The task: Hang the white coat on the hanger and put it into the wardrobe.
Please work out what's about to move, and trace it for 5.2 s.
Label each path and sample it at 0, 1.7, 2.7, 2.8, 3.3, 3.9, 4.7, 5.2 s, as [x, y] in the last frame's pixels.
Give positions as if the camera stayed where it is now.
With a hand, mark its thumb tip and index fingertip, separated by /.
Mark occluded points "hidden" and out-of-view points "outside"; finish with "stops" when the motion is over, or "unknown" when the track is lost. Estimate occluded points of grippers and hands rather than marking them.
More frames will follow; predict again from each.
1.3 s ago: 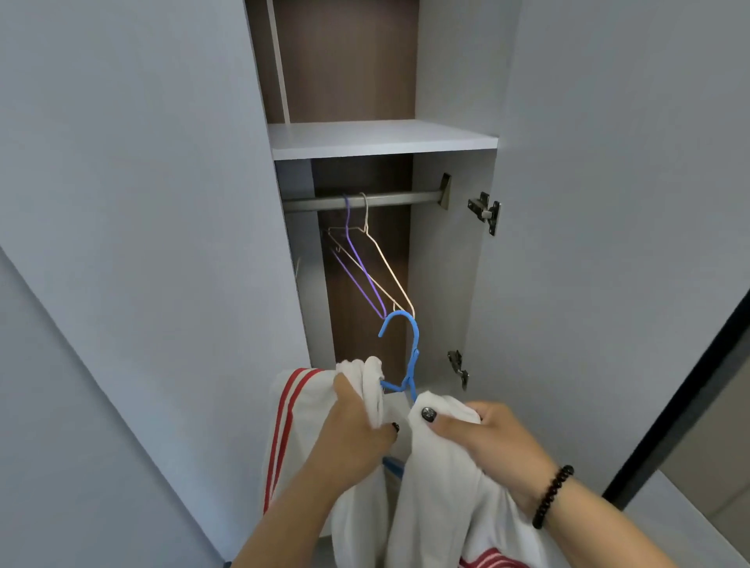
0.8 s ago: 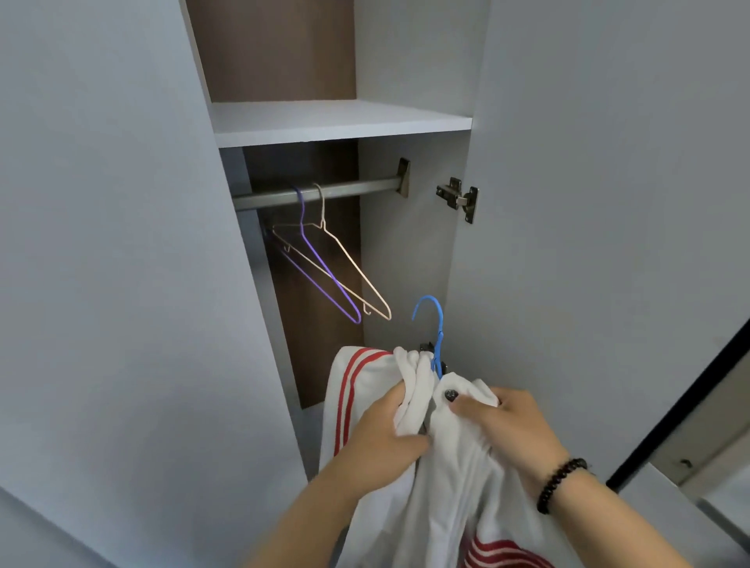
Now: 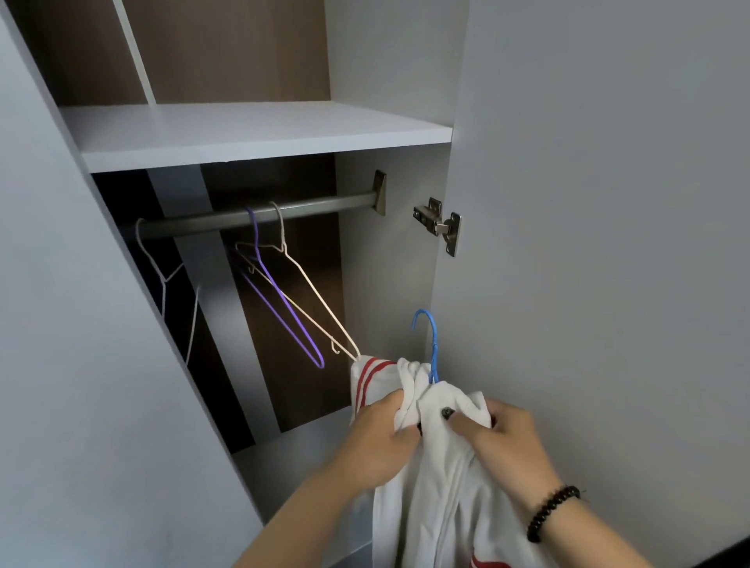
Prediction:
white coat with red stripes: [439, 474] outside hidden hidden hidden outside [409, 445] [330, 344]
blue hanger: [435, 372] [421, 559] outside outside outside outside [407, 352] [348, 258]
grey wardrobe door: [82, 351] outside outside outside outside stops
left hand: [416, 423]/[427, 406] outside/[166, 551] outside outside outside outside [385, 414]/[377, 412] [295, 296]/[306, 307]
right hand: [447, 417]/[477, 438] outside unknown

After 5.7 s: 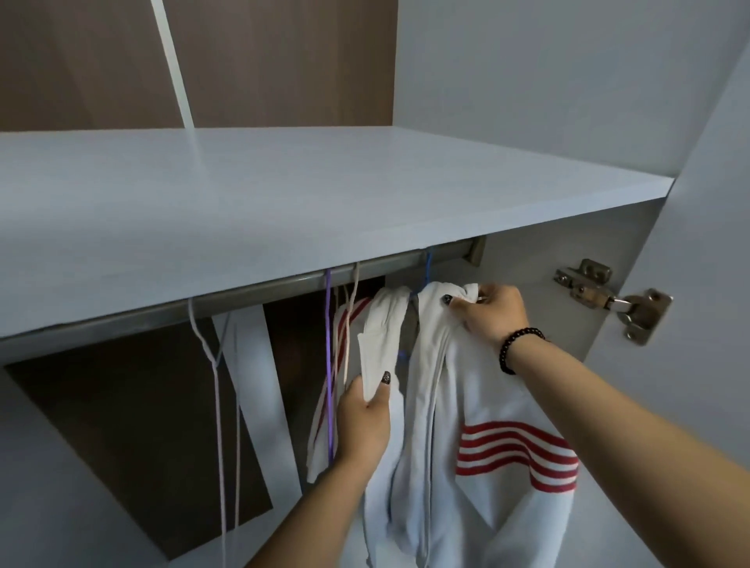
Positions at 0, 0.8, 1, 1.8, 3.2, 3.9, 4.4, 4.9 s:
white coat with red stripes: [439, 416] [437, 436] [431, 446] [461, 430] [530, 537] outside outside outside
blue hanger: [427, 283] [419, 306] stops
left hand: [387, 377]/[383, 372] [408, 447]/[404, 424] [411, 430]/[399, 395] [431, 435]/[423, 464] outside outside outside unknown
right hand: [446, 298]/[463, 316] [462, 339]/[473, 349] [451, 376]/[458, 376] [418, 540]/[424, 479] outside outside outside outside

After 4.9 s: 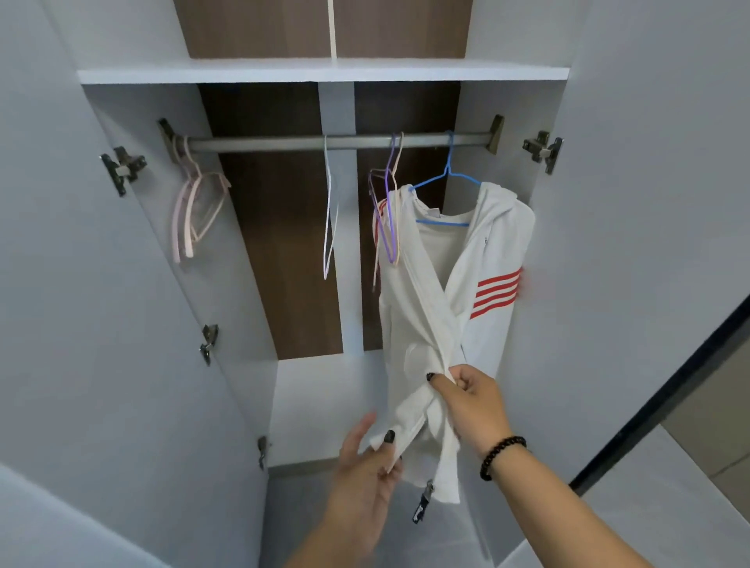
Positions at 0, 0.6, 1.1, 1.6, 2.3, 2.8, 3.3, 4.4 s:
white coat with red stripes: [448, 305] [483, 320] [503, 318] [495, 307] [498, 299] [493, 304] [490, 304] [482, 308]
left hand: [397, 451]/[386, 418] [463, 438]/[467, 446] [487, 431]/[509, 441] [453, 434]/[447, 399] [472, 435]/[473, 426] [467, 435]/[468, 427] [468, 443]/[479, 438] [441, 456]/[440, 453]
right hand: [430, 373]/[453, 391] [482, 442]/[472, 420] [495, 464]/[492, 465] [492, 468]/[483, 457] [514, 463]/[483, 441] [504, 468]/[482, 446] [486, 456]/[481, 442] [467, 432]/[480, 444]

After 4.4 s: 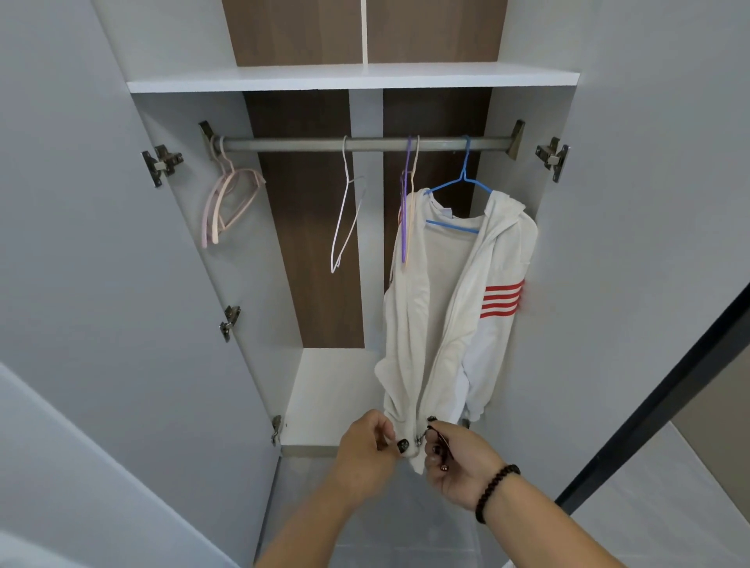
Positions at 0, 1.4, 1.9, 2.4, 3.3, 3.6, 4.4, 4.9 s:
white coat with red stripes: [455, 310] [417, 260] [404, 259] [416, 256] [432, 240] [433, 243] [434, 249] [447, 249]
left hand: [396, 446]/[391, 442] [367, 341]/[369, 337] [335, 332]/[341, 328] [375, 311]/[371, 310] [373, 293]/[365, 293] [363, 312]/[355, 309] [400, 294]/[400, 292] [434, 217]/[447, 214]
right hand: [426, 428]/[431, 439] [379, 317]/[383, 318] [386, 294]/[392, 293] [380, 292]/[378, 292] [410, 255]/[414, 249] [428, 245]/[429, 240] [424, 266]/[425, 262] [430, 276]/[431, 274]

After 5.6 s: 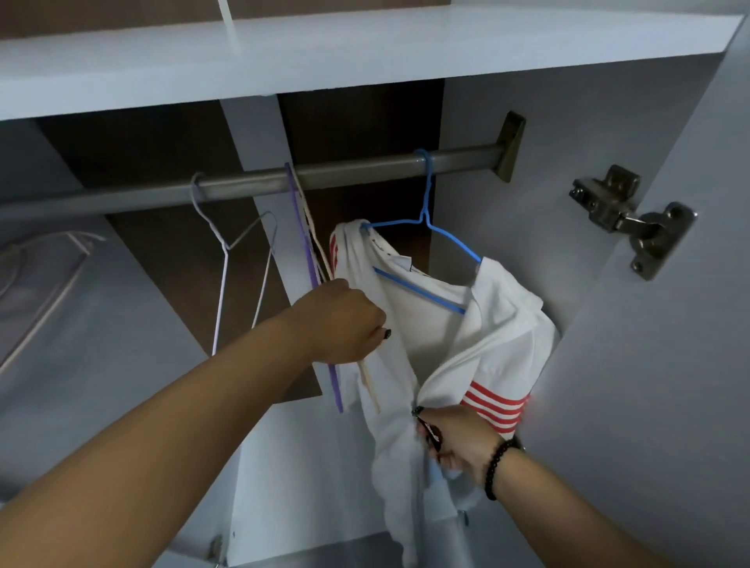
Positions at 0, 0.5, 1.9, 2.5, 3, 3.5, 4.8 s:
white coat with red stripes: [445, 357] [424, 350] [398, 348] [430, 327] [427, 332] [423, 344] [424, 340]
blue hanger: [424, 220] [424, 220] [424, 220] [421, 215] [423, 213] [418, 214] [414, 200]
purple hanger: [315, 275] [285, 249] stops
beige hanger: [329, 275] [306, 257] stops
left hand: [391, 322]/[359, 332] [385, 406]/[371, 392] [370, 325]/[388, 324] [419, 241]/[429, 231] [440, 233]/[442, 231] [441, 241]/[445, 237] [394, 233]/[387, 222]
right hand: [417, 411]/[420, 430] [393, 383]/[391, 393] [412, 297]/[404, 300] [481, 273]/[486, 246] [480, 283]/[473, 282] [460, 319]/[457, 330] [471, 257]/[455, 225]

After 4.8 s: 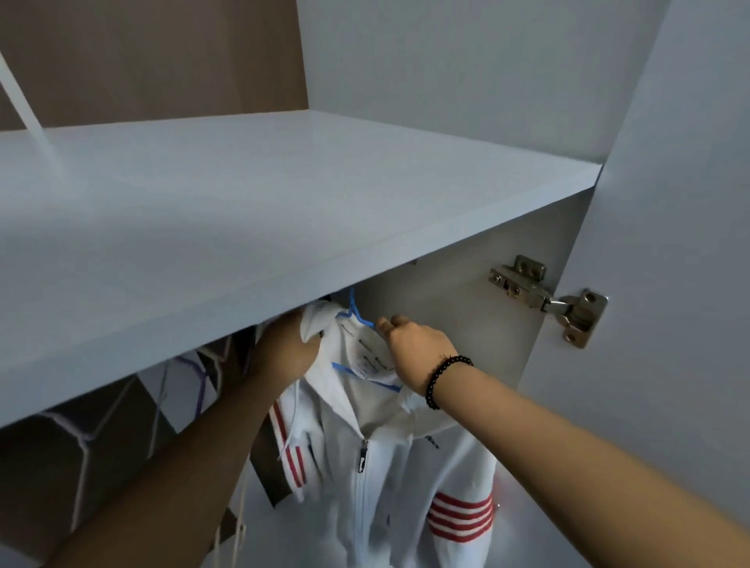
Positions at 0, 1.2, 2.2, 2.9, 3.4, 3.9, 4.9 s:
white coat with red stripes: [387, 445] [381, 471] [353, 462] [379, 439] [378, 439] [363, 479] [380, 441]
blue hanger: [357, 316] [351, 340] [321, 343] [321, 343] [321, 343] [321, 343] [351, 328]
left hand: [315, 334]/[301, 322] [348, 320]/[340, 319] [333, 460]/[315, 420] [347, 446]/[346, 438] [332, 492]/[326, 481] [345, 488]/[325, 512] [360, 315]/[364, 319]
right hand: [409, 344]/[381, 315] [473, 397]/[467, 402] [436, 370]/[427, 350] [397, 470]/[384, 472] [342, 470]/[338, 470] [355, 451]/[349, 451] [447, 396]/[450, 412]

